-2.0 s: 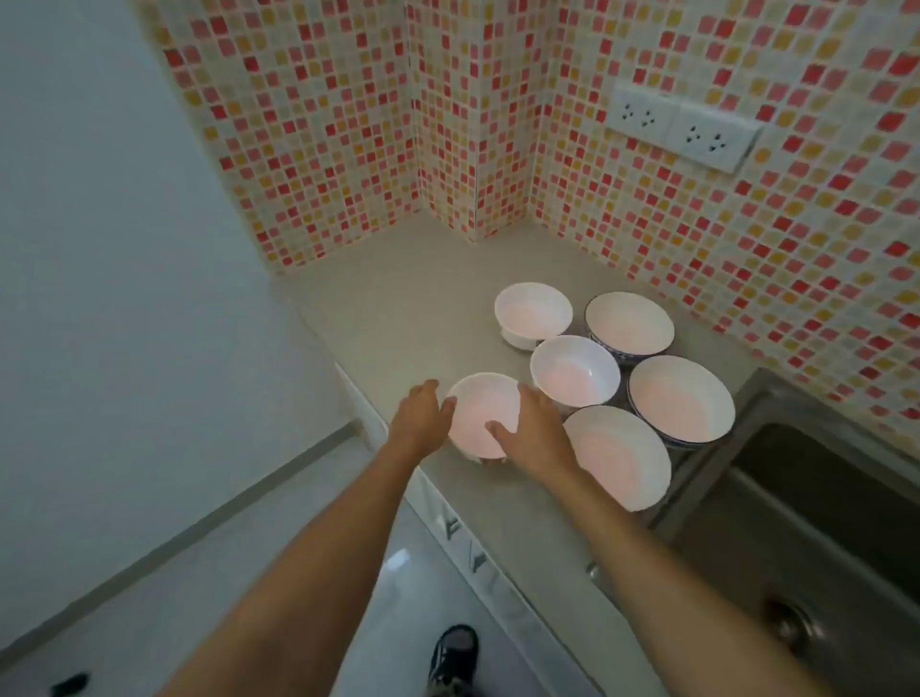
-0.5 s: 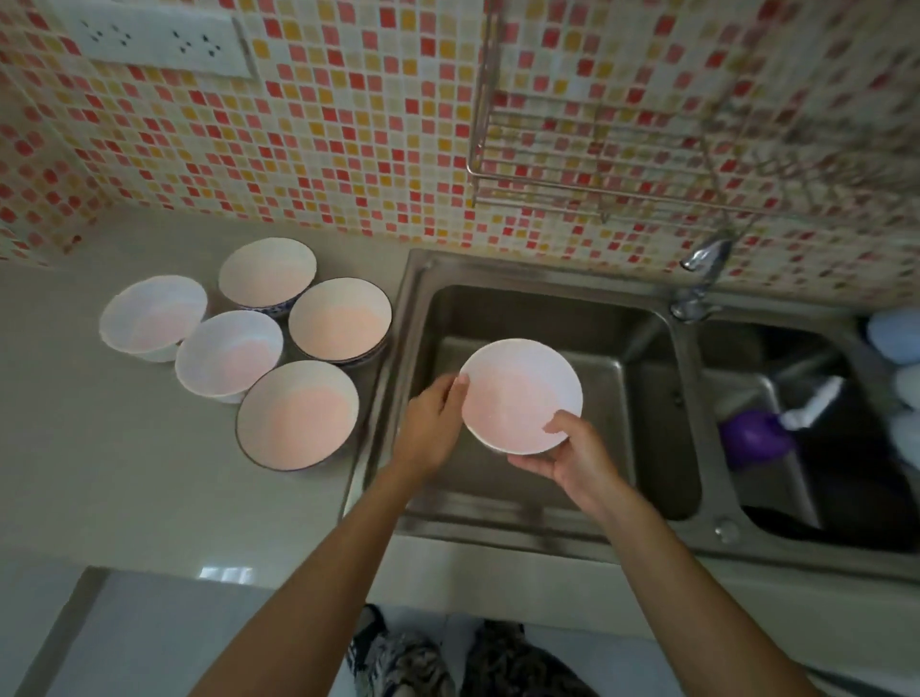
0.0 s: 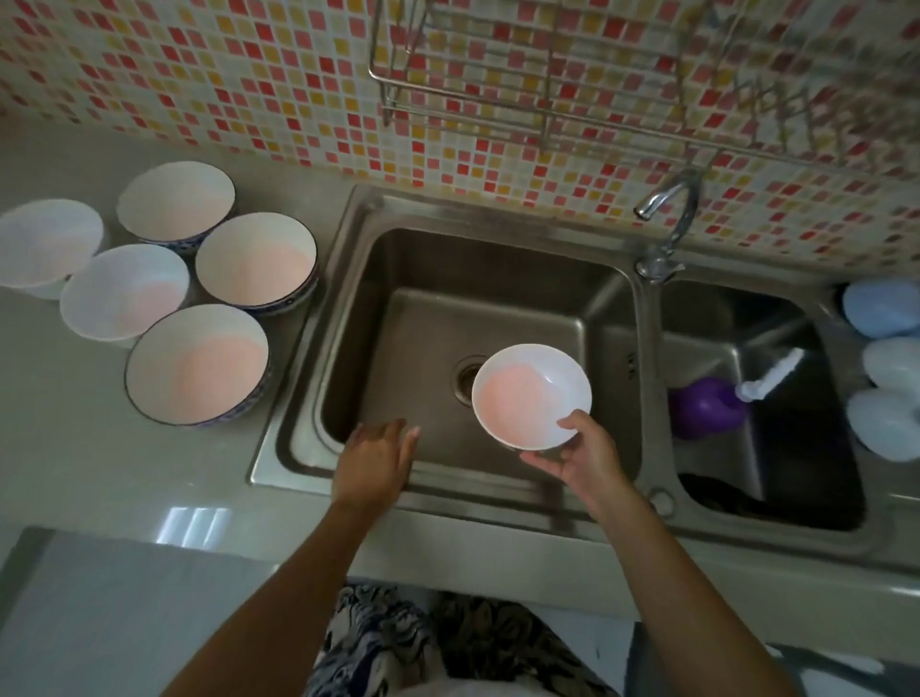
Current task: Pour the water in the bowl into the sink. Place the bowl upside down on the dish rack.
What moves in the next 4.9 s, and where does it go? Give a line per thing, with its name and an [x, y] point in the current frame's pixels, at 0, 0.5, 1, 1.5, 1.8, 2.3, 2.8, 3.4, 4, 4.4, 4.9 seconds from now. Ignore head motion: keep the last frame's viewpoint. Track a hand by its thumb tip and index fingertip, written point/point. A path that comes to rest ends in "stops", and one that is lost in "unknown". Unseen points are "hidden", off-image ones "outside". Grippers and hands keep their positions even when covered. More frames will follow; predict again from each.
white bowl with grey cartoon print: [530, 397] [541, 399] [544, 394] [539, 391] [522, 395] [491, 397] [497, 388] [605, 230] [682, 1] [624, 45] [604, 78]
left hand: [413, 425]/[407, 425] [420, 432]/[398, 421] [423, 434]/[400, 423] [423, 435]/[400, 423] [423, 436]/[400, 425] [423, 435]/[401, 424] [410, 436]/[402, 424] [499, 151]/[500, 71] [529, 86]/[505, 6] [536, 77]/[506, 7] [537, 76]/[505, 2]
right hand: [552, 425]/[548, 409] [550, 416]/[555, 411] [534, 408]/[566, 408] [508, 418]/[559, 402] [492, 433]/[544, 401] [500, 445]/[517, 390] [488, 438]/[529, 386] [696, 229]/[665, 239] outside [621, 90]/outside [617, 81]/outside

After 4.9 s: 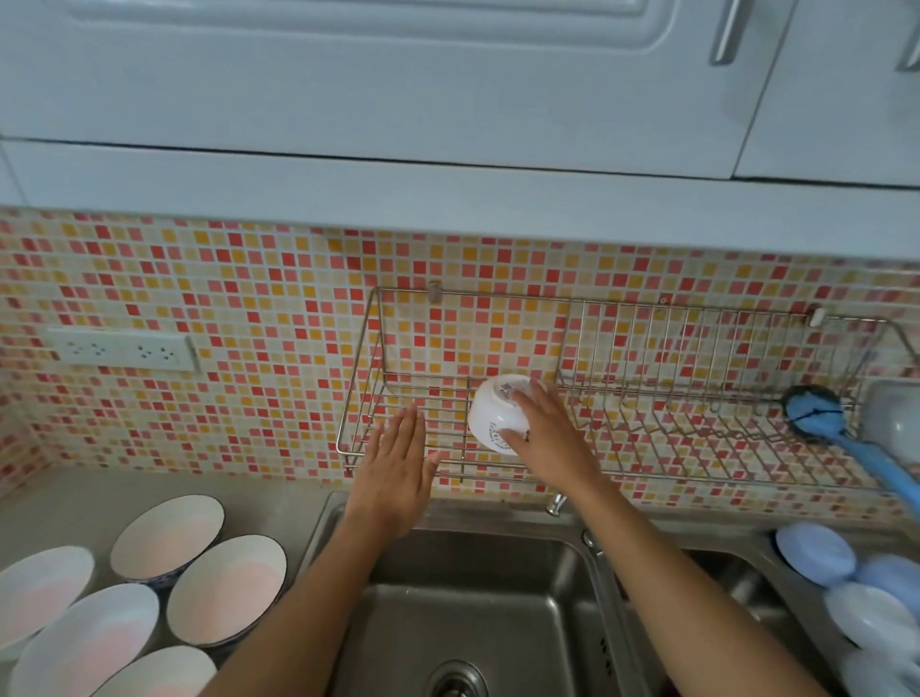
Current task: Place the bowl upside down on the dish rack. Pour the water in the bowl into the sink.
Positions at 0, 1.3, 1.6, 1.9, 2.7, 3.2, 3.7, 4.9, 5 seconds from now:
white bowl with green cartoon print: [86, 642] [86, 642] [86, 642] [86, 642] [62, 628] [150, 577] [379, 621] outside outside
left hand: [439, 456]/[421, 406] [315, 497]/[301, 450] [145, 528]/[126, 488] [23, 621]/[10, 597] outside [71, 574]/[105, 567] [302, 613]/[324, 610] outside outside
right hand: [504, 431]/[515, 385] [410, 471]/[453, 420] [224, 526]/[274, 456] [95, 631]/[156, 567] [78, 632]/[144, 565] [179, 578]/[202, 563] [399, 635]/[414, 616] outside/[509, 656] outside/[503, 655]

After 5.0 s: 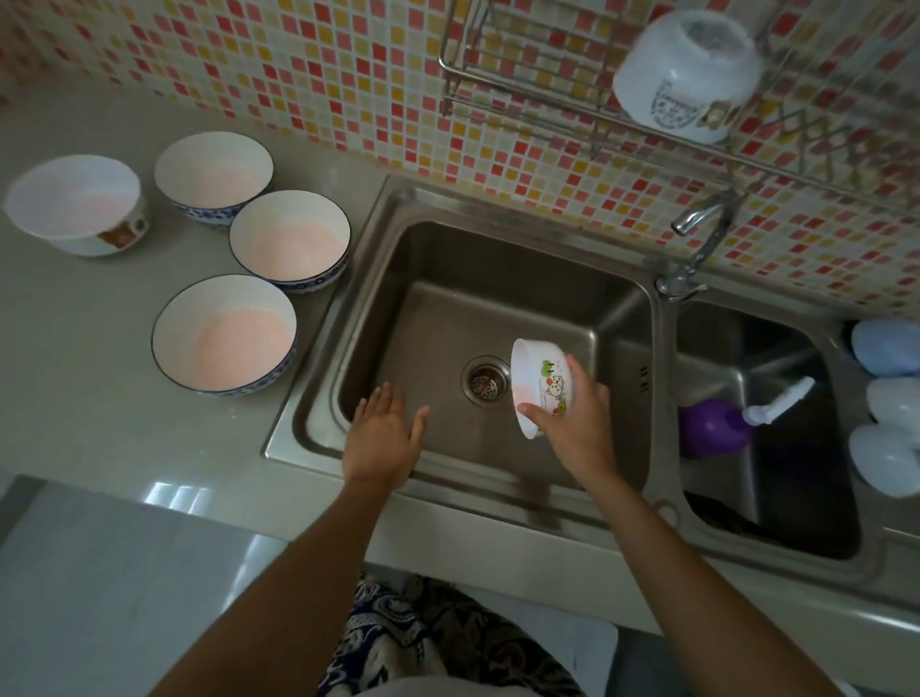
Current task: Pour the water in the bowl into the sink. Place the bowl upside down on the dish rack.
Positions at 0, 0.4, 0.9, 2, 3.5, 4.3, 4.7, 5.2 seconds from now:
white bowl with green cartoon print: [542, 388] [537, 389] [553, 361] [615, 3] [548, 39] stops
left hand: [422, 408]/[394, 386] [423, 408]/[396, 386] [428, 402]/[407, 367] [490, 90]/[496, 17] [576, 68]/outside [555, 88]/outside [366, 164]/[367, 126] outside
right hand: [519, 411]/[566, 353] [540, 439]/[527, 379] [529, 400]/[572, 339] outside [650, 69]/[723, 15] [671, 103]/[695, 71] [545, 159]/[567, 119] [109, 191]/[129, 160]

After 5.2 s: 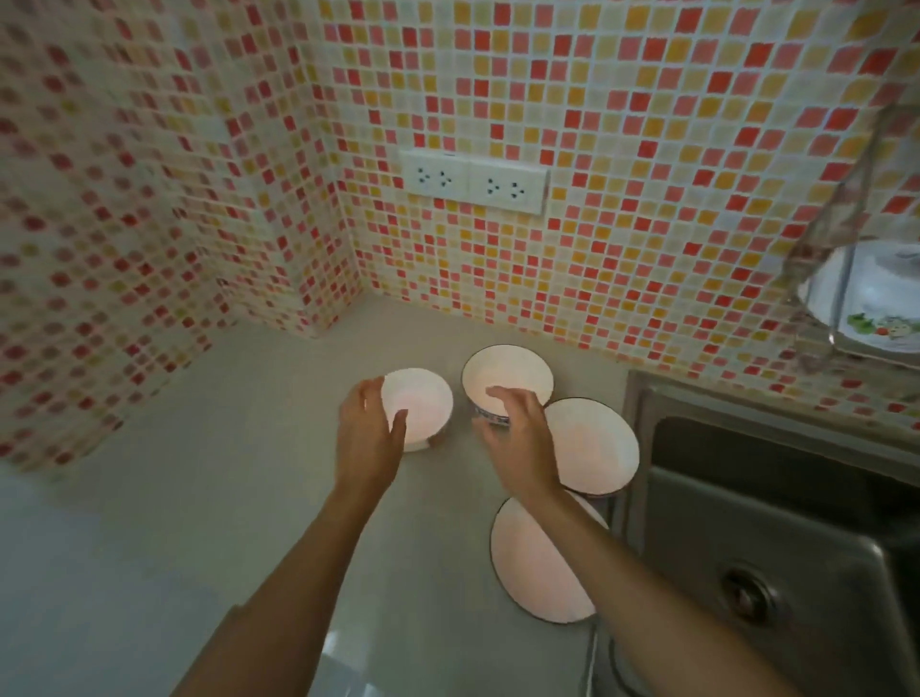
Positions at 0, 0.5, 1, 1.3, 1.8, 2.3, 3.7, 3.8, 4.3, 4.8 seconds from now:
white bowl with brown bear print: [415, 407] [401, 414] [474, 394] [617, 446] [865, 623] outside outside outside outside outside
left hand: [399, 411]/[379, 383] [362, 413]/[350, 410] [428, 376]/[436, 378] [569, 407]/[579, 414] [760, 573]/[734, 541] [788, 692]/[735, 632] [813, 645]/[758, 580] [834, 575]/[784, 517] outside/[912, 314] [899, 371]/[886, 313]
right hand: [476, 421]/[487, 394] [426, 434]/[427, 429] [506, 405]/[510, 403] [647, 477]/[641, 462] outside/[893, 657] outside outside outside outside outside

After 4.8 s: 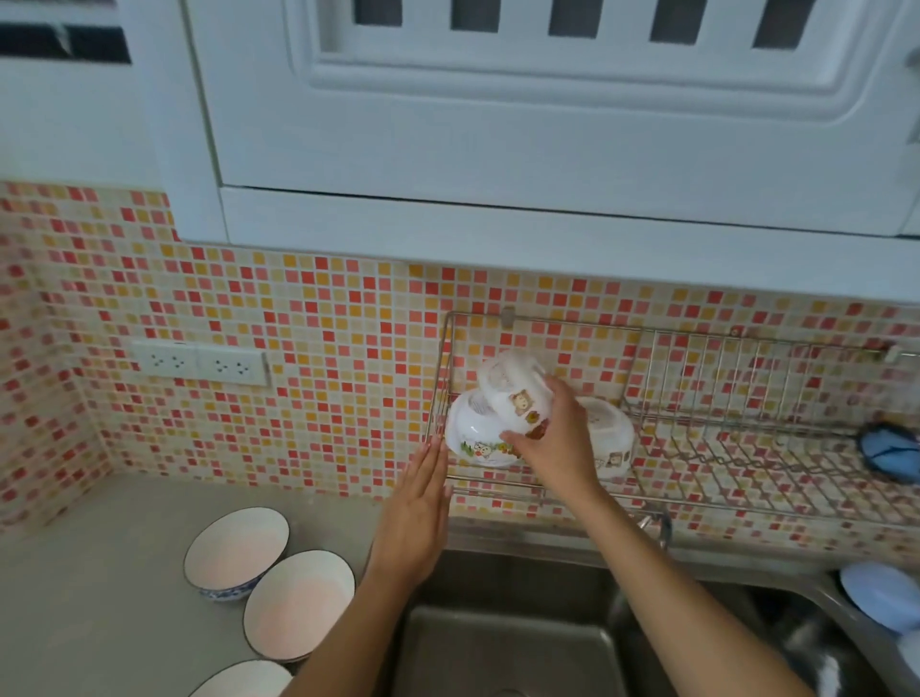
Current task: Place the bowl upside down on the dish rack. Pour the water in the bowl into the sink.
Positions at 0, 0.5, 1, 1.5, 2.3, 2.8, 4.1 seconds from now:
white bowl with brown bear print: [515, 391] [485, 413] stops
blue floral bowl: [241, 681] [241, 681] [241, 681] [241, 681] [241, 681] outside outside
left hand: [452, 485]/[446, 443] [452, 485]/[444, 444] [474, 480]/[451, 435] [515, 453]/[495, 408] [266, 600]/[260, 573] outside outside
right hand: [501, 434]/[542, 372] [498, 457]/[496, 388] [511, 441]/[535, 394] [559, 458]/[609, 426] [377, 587]/[383, 567] outside outside

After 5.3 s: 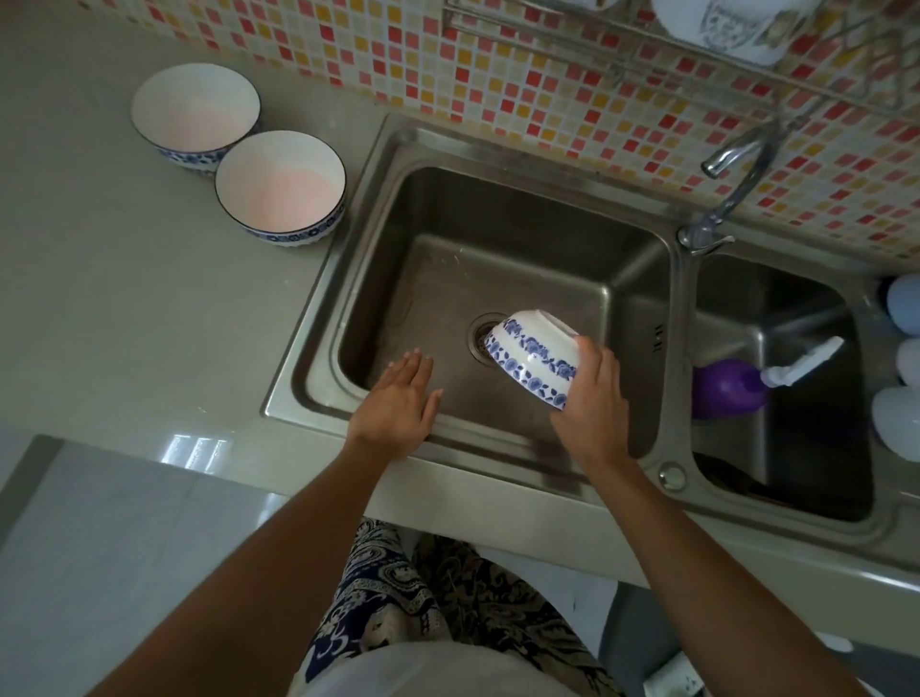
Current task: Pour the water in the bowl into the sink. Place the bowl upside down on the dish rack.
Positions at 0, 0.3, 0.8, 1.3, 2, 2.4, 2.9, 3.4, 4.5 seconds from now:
blue floral bowl: [535, 358] [546, 361] [618, 310] [899, 82] outside outside outside outside outside
left hand: [438, 389]/[425, 353] [439, 390]/[425, 353] [462, 324]/[447, 280] [661, 2]/outside [654, 9]/outside [647, 14]/outside [662, 2]/outside outside [570, 49]/outside
right hand: [550, 406]/[574, 341] [565, 403]/[584, 347] [607, 367]/[627, 320] [869, 187]/[861, 128] outside outside [737, 20]/outside [723, 65]/outside [716, 61]/[776, 6]

